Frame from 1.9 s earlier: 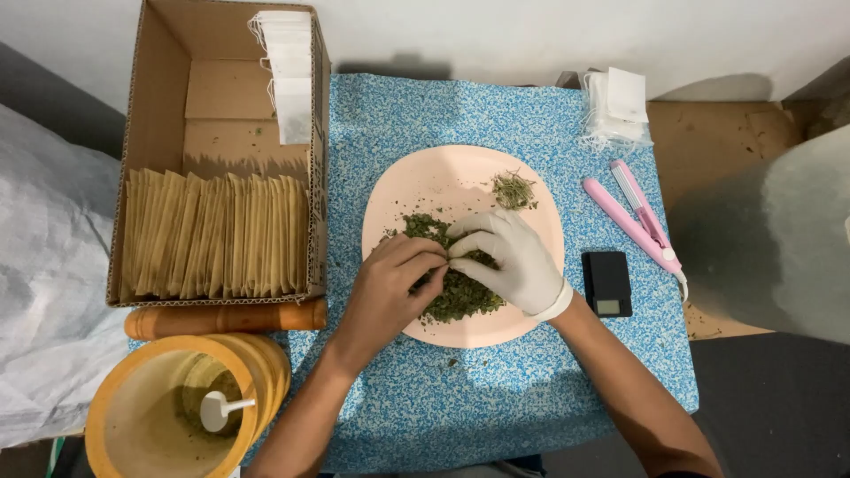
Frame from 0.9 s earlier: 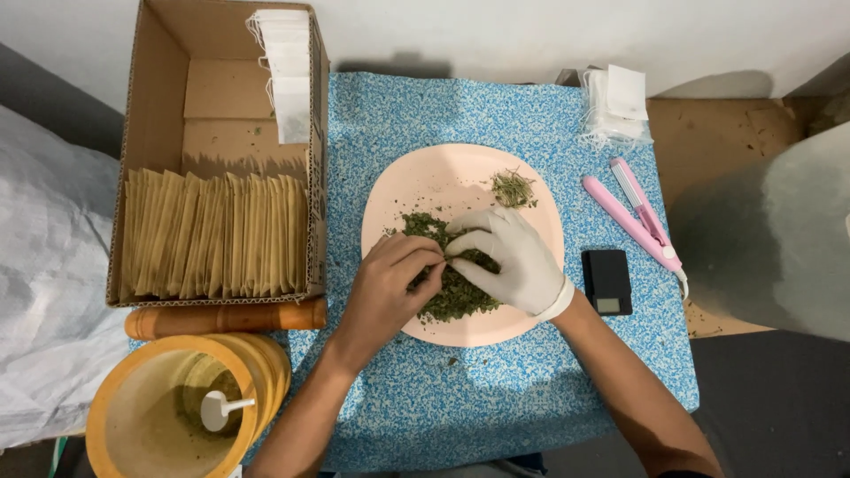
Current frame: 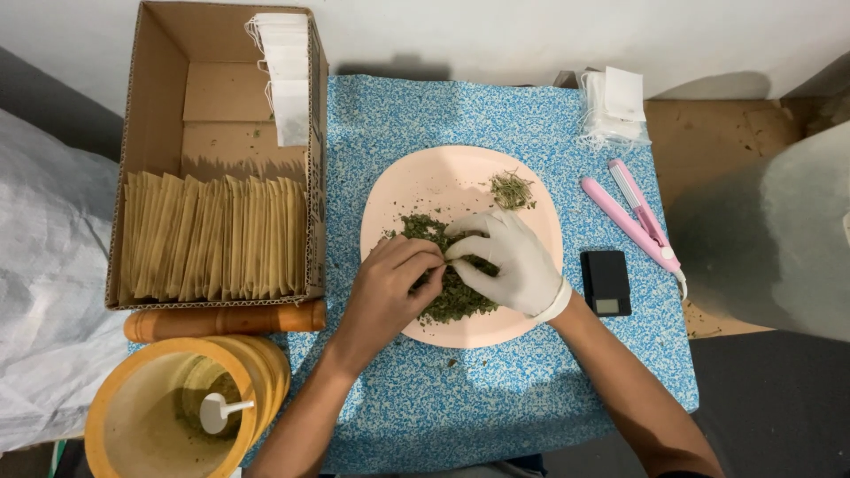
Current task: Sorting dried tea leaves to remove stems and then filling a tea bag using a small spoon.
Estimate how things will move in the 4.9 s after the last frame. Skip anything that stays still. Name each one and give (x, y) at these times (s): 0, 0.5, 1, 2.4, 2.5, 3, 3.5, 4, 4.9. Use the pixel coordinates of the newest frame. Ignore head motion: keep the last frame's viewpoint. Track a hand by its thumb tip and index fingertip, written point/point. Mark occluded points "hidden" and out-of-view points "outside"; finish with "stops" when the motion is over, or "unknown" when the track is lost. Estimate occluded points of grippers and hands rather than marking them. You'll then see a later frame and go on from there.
left hand: (444, 266)/(445, 269) (439, 262)/(441, 265) (443, 266)/(445, 267) (428, 265)/(439, 258) (427, 266)/(439, 256) (427, 264)/(438, 256) (442, 268)/(443, 261) (434, 257)/(435, 258) (437, 258)/(440, 258)
right hand: (450, 259)/(446, 256) (460, 257)/(450, 251) (446, 263)/(443, 261) (469, 248)/(466, 246) (466, 253)/(461, 247) (459, 252)/(454, 248) (460, 250)/(455, 251) (461, 254)/(457, 253) (519, 197)/(517, 191)

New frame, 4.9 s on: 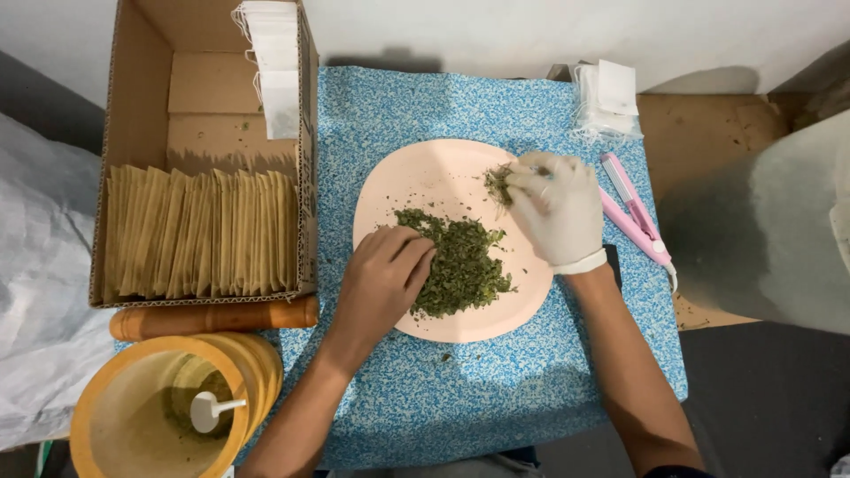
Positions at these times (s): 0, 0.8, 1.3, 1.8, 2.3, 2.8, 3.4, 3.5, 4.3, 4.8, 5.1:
thin tea stem: hidden hidden hidden hidden (445, 255) (443, 255) (440, 256) (439, 255) (438, 254) (508, 186) hidden
right hand: (513, 191)/(511, 184) (471, 233)/(468, 229) (463, 242)/(459, 237) (451, 248)/(452, 245) (443, 257)/(445, 252) (441, 256)/(443, 253) (441, 256)/(441, 252) (441, 257)/(440, 253) (443, 257)/(441, 250) (516, 191)/(515, 189) (526, 183)/(529, 183)

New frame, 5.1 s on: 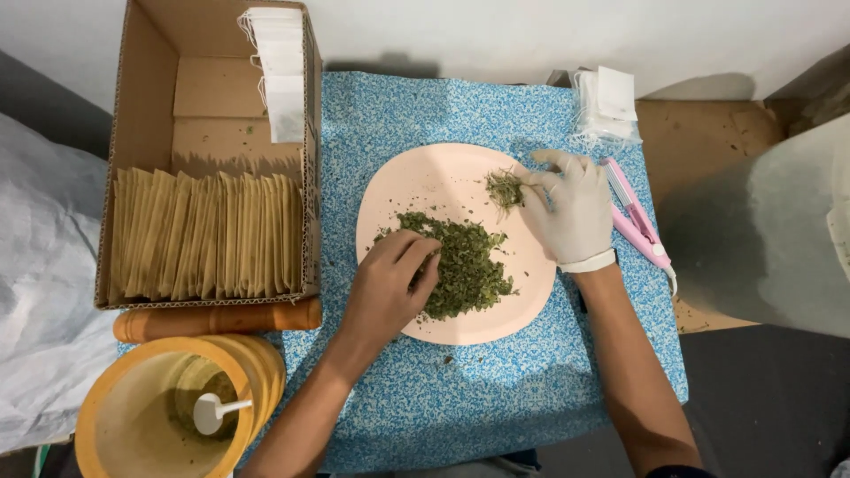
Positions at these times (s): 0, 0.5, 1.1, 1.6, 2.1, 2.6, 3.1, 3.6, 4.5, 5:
left hand: (439, 256)/(442, 250) (434, 254)/(440, 248) (426, 248)/(433, 242) (435, 255)/(438, 250) (424, 247)/(427, 249) (401, 233)/(411, 239) (422, 242)/(427, 244) (438, 256)/(441, 255) stops
right hand: (528, 186)/(530, 186) (482, 214)/(474, 212) (451, 246)/(442, 240) (449, 250)/(450, 250) (455, 245)/(456, 240) (450, 249)/(446, 238) (450, 249)/(450, 244) (448, 251)/(447, 247) (447, 248)/(448, 247) (449, 253)/(441, 240)

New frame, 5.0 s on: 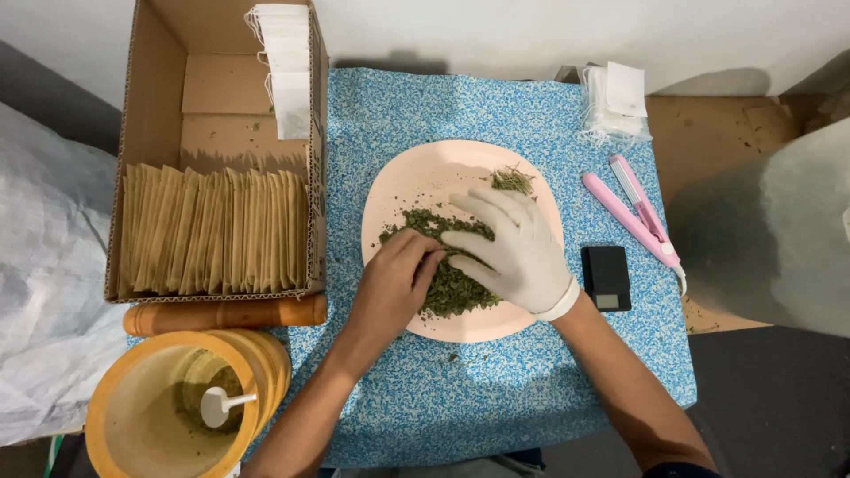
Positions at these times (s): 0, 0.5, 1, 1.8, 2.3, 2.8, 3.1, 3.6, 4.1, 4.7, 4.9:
thin tea stem: hidden hidden hidden hidden hidden (475, 265) (465, 265) (461, 265) (458, 264) (469, 252) (471, 245)
left hand: (442, 252)/(445, 253) (440, 249)/(444, 247) (435, 244)/(435, 235) (425, 255)/(433, 241) (422, 252)/(435, 239) (455, 270)/(460, 260) (462, 273)/(462, 267) (457, 269)/(458, 270) (455, 267)/(456, 268) (450, 267)/(452, 272) (451, 267)/(449, 273)
right hand: (454, 251)/(446, 237) (459, 241)/(450, 241) (524, 184)/(527, 183) (465, 240)/(464, 238) (475, 276)/(477, 270) (471, 263)/(473, 260) (464, 266)/(469, 263) (464, 264)/(466, 260) (462, 264)/(463, 261) (470, 252)/(469, 249) (473, 247)/(471, 246)

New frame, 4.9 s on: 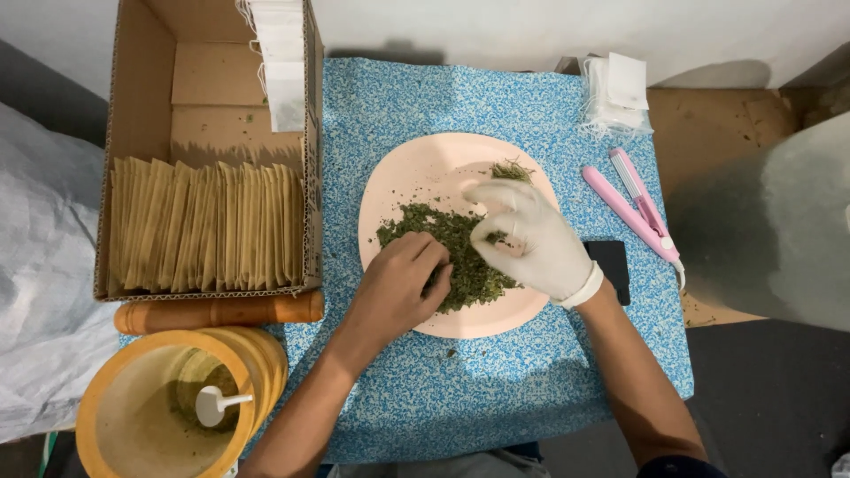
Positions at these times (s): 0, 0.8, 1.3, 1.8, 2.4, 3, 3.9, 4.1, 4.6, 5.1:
left hand: (450, 263)/(448, 269) (435, 251)/(437, 251) (413, 257)/(421, 251) (419, 275)/(418, 266) (417, 265)/(429, 255) (445, 272)/(455, 256) (452, 282)/(443, 280) (439, 277)/(434, 276) (439, 268)/(437, 269) (452, 272)/(456, 270)
right hand: (473, 243)/(471, 241) (533, 176)/(533, 173) (447, 260)/(452, 247) (433, 271)/(437, 251) (465, 249)/(456, 243) (468, 284)/(475, 249) (493, 271)/(499, 259) (489, 257)/(492, 251) (470, 254)/(476, 246) (467, 255)/(471, 251)

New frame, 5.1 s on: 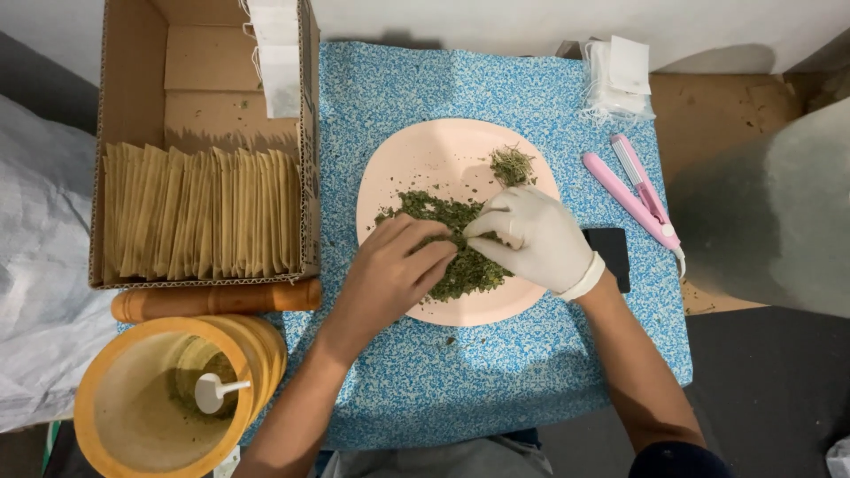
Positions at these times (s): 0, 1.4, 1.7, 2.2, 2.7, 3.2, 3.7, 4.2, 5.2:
thin tea stem: (462, 238) (528, 157) hidden hidden hidden hidden hidden hidden hidden
left hand: (452, 257)/(456, 256) (454, 253)/(456, 252) (451, 248)/(452, 248) (448, 244)/(449, 243) (445, 240)/(447, 239) (446, 240)/(450, 233) (445, 251)/(454, 239) (447, 253)/(451, 246) (450, 248)/(449, 248)
right hand: (467, 241)/(471, 237) (535, 161)/(534, 159) (535, 156)/(527, 151) (449, 238)/(450, 230) (457, 227)/(454, 232) (514, 166)/(520, 171) (516, 168)/(511, 163) (465, 231)/(463, 225) (458, 241)/(457, 238)

